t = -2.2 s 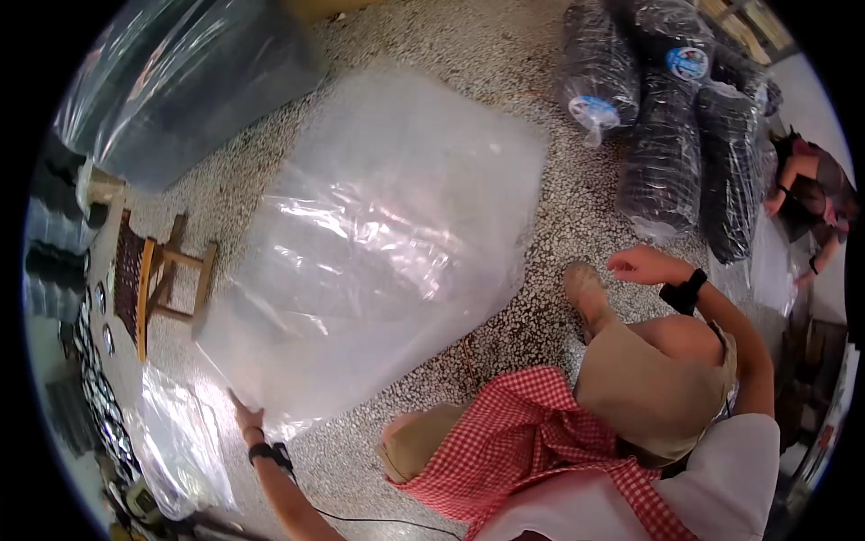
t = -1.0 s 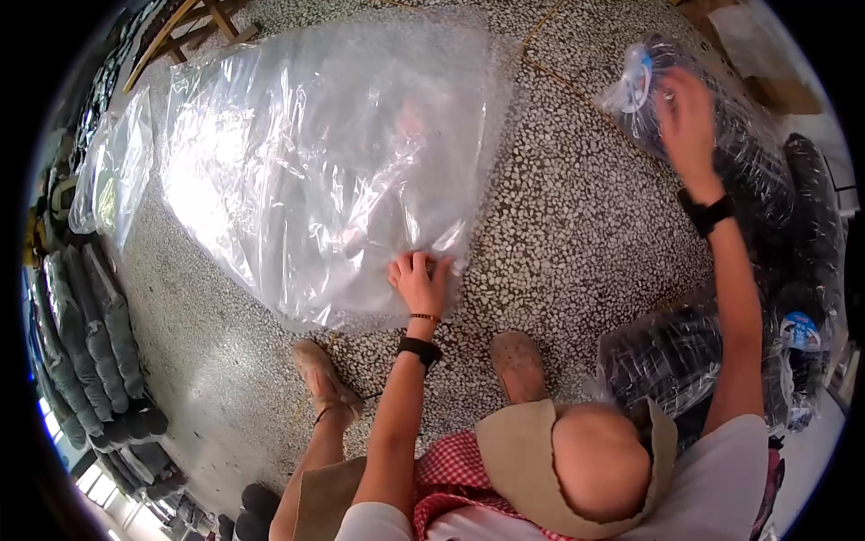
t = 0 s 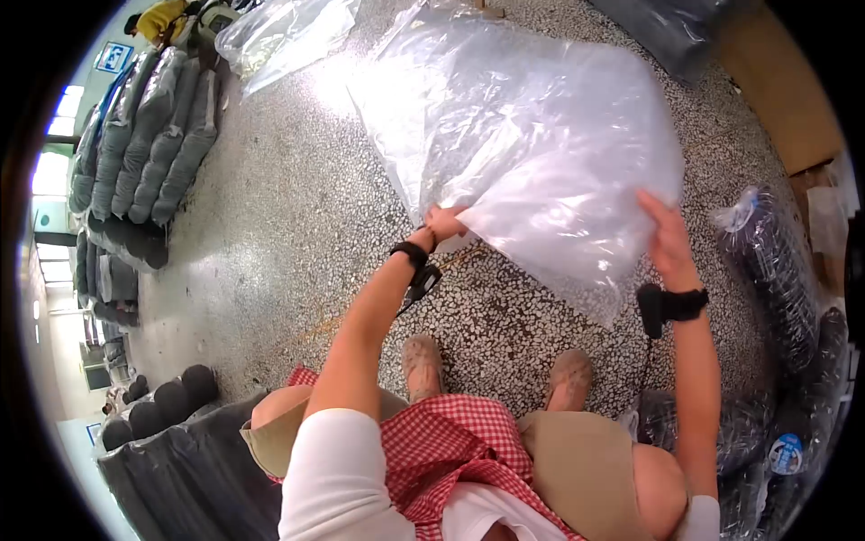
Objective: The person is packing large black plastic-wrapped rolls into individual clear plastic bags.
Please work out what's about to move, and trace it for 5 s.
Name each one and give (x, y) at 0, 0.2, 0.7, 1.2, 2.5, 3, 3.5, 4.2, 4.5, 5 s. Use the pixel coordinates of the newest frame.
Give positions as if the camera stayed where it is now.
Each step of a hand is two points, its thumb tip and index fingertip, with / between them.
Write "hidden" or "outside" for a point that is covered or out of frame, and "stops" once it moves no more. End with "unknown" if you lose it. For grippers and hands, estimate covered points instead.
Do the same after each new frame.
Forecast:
large clear plastic bag: (527, 156) (545, 174) (502, 179) (447, 165) (483, 166) (493, 175) (461, 159) (411, 190) (448, 158) (451, 164)
black plastic-wrapped roll: (773, 270) (773, 270) (773, 270) (773, 270) (773, 270) (767, 258) (564, 264) (473, 176) (499, 144) (423, 119)
stack of clear plastic bags: (466, 122) (507, 150) (492, 176) (451, 164) (383, 193) stops
left hand: (462, 228)/(472, 208) (438, 193)/(440, 172) (347, 182)/(326, 178) (463, 224)/(449, 204) (510, 245)/(520, 234) (496, 209)/(503, 199) (438, 214)/(437, 144) (398, 312)/(399, 302) (447, 281)/(444, 262) (553, 288)/(564, 283)
right hand: (641, 195)/(631, 182) (676, 265)/(674, 261) (582, 264)/(581, 266) (618, 278)/(616, 285) (541, 292)/(543, 285) (789, 274)/(793, 269) (590, 253)/(585, 250) (490, 83)/(488, 86) (535, 78)/(534, 76) (416, 195)/(398, 169)

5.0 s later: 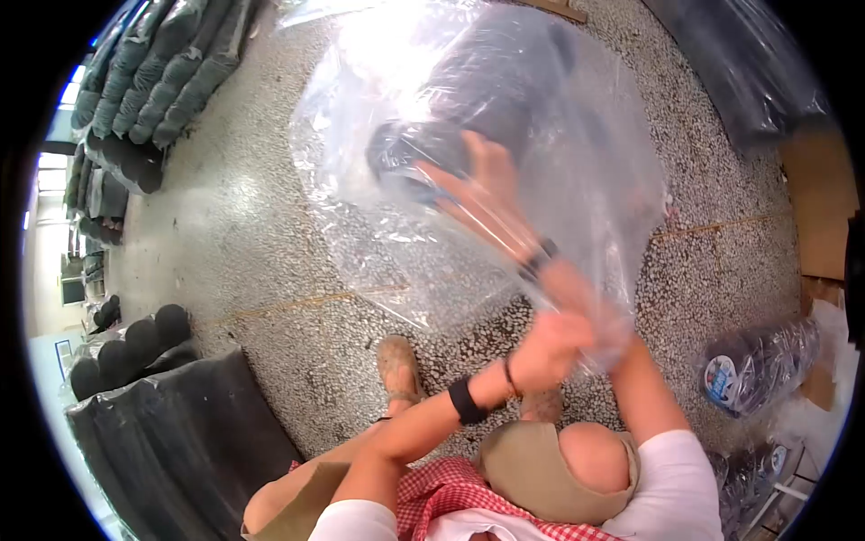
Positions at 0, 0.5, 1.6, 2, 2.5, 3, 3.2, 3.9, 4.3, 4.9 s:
large clear plastic bag: (493, 169) (432, 345) (565, 225) (641, 248) (647, 242) (515, 161) (555, 170) (536, 166) (510, 114) (560, 125)
black plastic-wrapped roll: (473, 105) (430, 150) (457, 145) (559, 125) (617, 130) (409, 28) stops
black plastic-wrapped roll: (761, 365) (761, 365) (761, 365) (761, 365) (761, 365) (761, 365) (761, 365) (714, 383) (711, 375) (729, 357)
left hand: (571, 345)/(585, 346) outside (718, 358)/(680, 355) (721, 444)/(706, 427) (549, 275)/(564, 236) (385, 191)/(373, 156) (514, 244)/(499, 187) (536, 250)/(576, 232) (583, 245)/(617, 213) (601, 195)/(640, 121)
right hand: (442, 192)/(428, 156) (401, 228)/(381, 208) (545, 199)/(609, 165) (656, 156)/(716, 159) (585, 177)/(606, 169) (496, 177)/(483, 164) (674, 367)/(684, 353) (740, 424)/(736, 428) (743, 404)/(740, 411) (704, 455)/(701, 456)

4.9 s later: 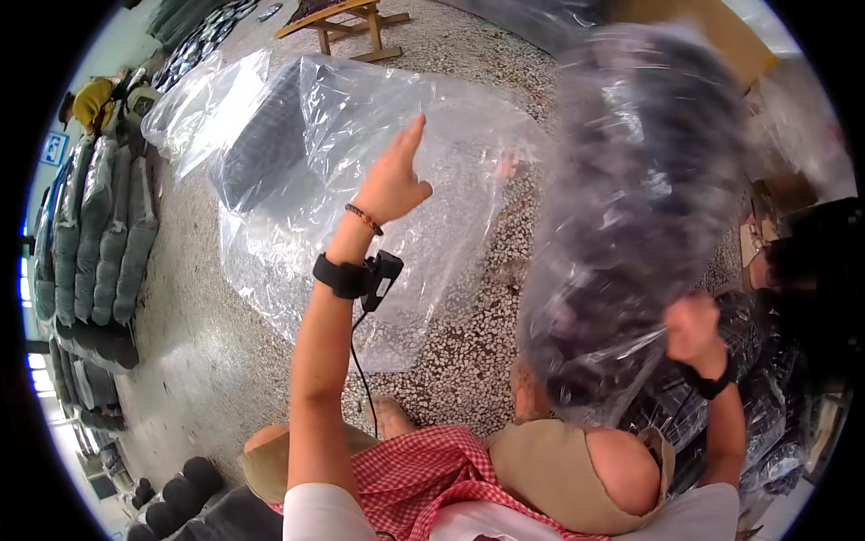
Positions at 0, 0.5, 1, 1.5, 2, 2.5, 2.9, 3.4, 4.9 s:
large clear plastic bag: (372, 156) (343, 158) (343, 199) (335, 214) (361, 249) (382, 237) (345, 226) (315, 225) (363, 224)
black plastic-wrapped roll: (629, 223) (477, 252) (395, 178) (358, 171) (361, 219) (292, 200) stops
black plastic-wrapped roll: (687, 383) (687, 383) hidden hidden hidden (677, 367) (633, 325) (562, 278) (362, 209)
left hand: (422, 182)/(420, 114) (388, 213)/(367, 145) (434, 330)/(430, 308) (390, 343)/(385, 323) (378, 450)/(383, 437) (300, 228)/(299, 207) (438, 351)/(455, 321) (384, 276)/(388, 256) (447, 396)/(445, 390)
right hand: (669, 316)/(665, 318) (489, 250)/(489, 252) (429, 133)/(430, 137) (343, 233)/(327, 251) (376, 278)/(374, 278) (709, 354)/(720, 374) (673, 294)/(667, 311) (596, 309)/(628, 283) (354, 297)/(352, 292)

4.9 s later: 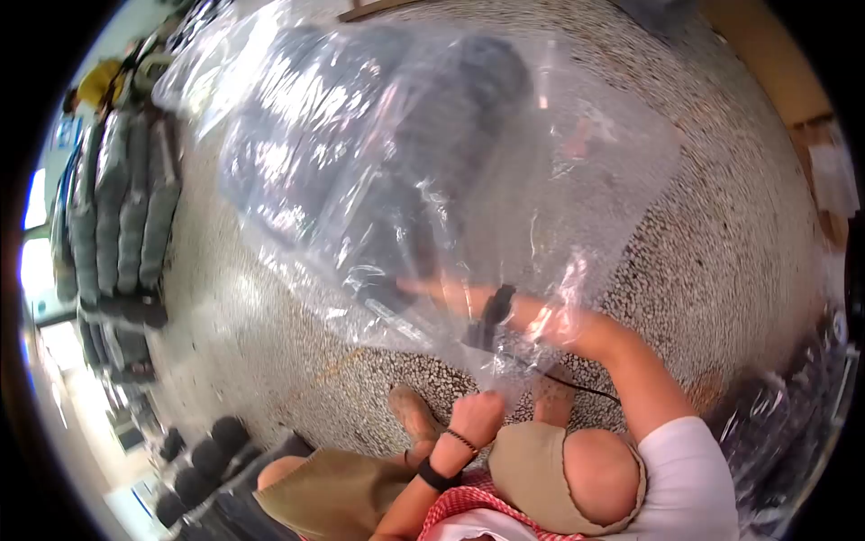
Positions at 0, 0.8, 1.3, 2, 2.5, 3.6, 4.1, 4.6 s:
large clear plastic bag: (432, 189) (480, 199) (448, 191) (428, 211) (428, 212) (363, 201) (326, 180) (307, 217)
black plastic-wrapped roll: (270, 115) (270, 115) (270, 115) (270, 115) (238, 161) (221, 175) (216, 169) (210, 210)
black plastic-wrapped roll: (338, 135) (338, 135) (338, 135) (338, 135) (301, 144) (281, 156) (258, 167) (259, 210)
black plastic-wrapped roll: (432, 169) (402, 162) (402, 162) (402, 162) (381, 165) (345, 166) (301, 173) (312, 213)
black plastic-wrapped roll: hidden (715, 430) (697, 383) (557, 246) (528, 229) (444, 209) (375, 169) (371, 193)
left hand: (504, 411)/(502, 402) (522, 290)/(542, 259) (482, 273)/(490, 246) (484, 324)/(511, 290) (470, 351)/(470, 353) (404, 293)/(411, 289) (372, 322)/(381, 330) (356, 369)/(358, 374)
right hand: (414, 286)/(409, 270) (728, 423)/(733, 423) (731, 385)/(728, 393) (622, 213)/(615, 213) (568, 325)/(606, 292) (474, 283)/(473, 263) (354, 262)/(330, 240) (369, 350)/(354, 341)

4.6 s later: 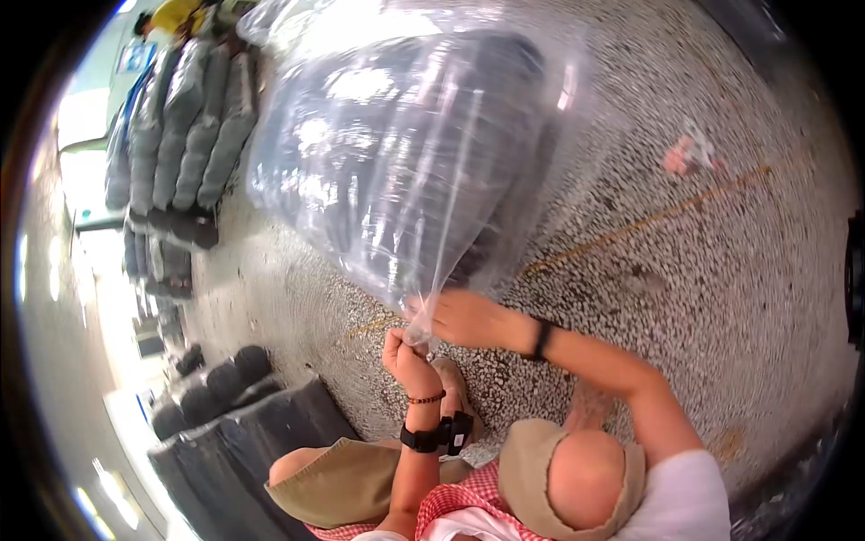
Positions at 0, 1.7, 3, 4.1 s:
large clear plastic bag: (406, 162) (89, 313) hidden hidden
large clear plastic bag: hidden (445, 146) (445, 146) (542, 146)
stack of clear plastic bags: (416, 268) (416, 268) (416, 268) (573, 165)
left hand: (412, 334)/(413, 341) (102, 444)/(90, 428) unknown

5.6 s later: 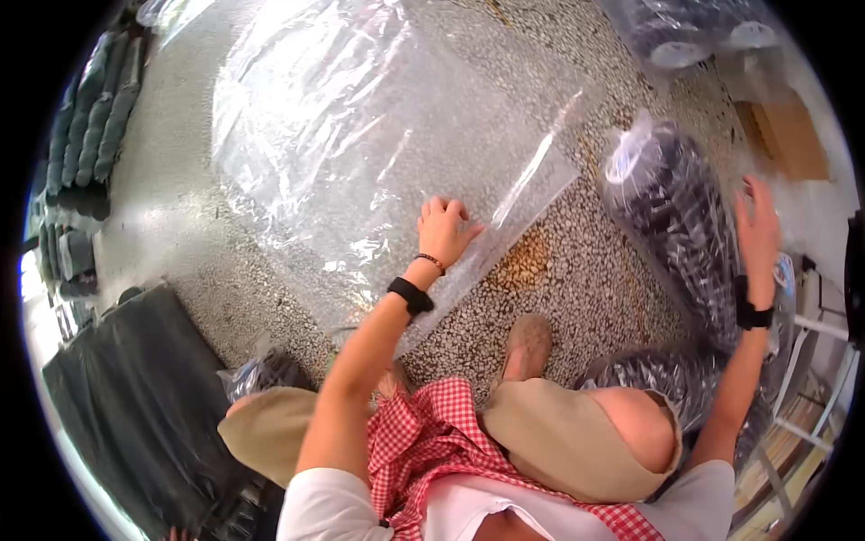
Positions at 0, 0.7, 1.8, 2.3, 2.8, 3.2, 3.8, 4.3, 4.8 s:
black plastic-wrapped roll: (676, 230) (680, 241) (483, 253) (391, 209) (389, 83) (327, 92) (344, 231) (344, 216) (363, 95)
large clear plastic bag: (385, 156) (383, 171) (355, 176) (333, 200) (361, 153) (376, 145) (362, 283) (392, 247) (371, 173)
stack of clear plastic bags: (378, 156) (308, 222) (308, 222) (308, 222) (308, 222) (308, 222) (308, 222) (308, 222) hidden
left hand: (479, 230)/(465, 215) (353, 190)/(361, 196) (321, 221)/(310, 156) (338, 311)/(325, 311) (430, 323)/(413, 295) (400, 247)/(386, 222) (355, 414)/(360, 405) (543, 214)/(526, 210) (634, 320)/(597, 318)
right hand: (737, 196)/(742, 183) (480, 240)/(481, 244) (538, 272)/(552, 272) (384, 144)/(379, 128) (450, 37)/(451, 43) (326, 184)/(330, 153) (382, 306)/(365, 291) (480, 256)/(472, 233) (445, 99)/(455, 74)

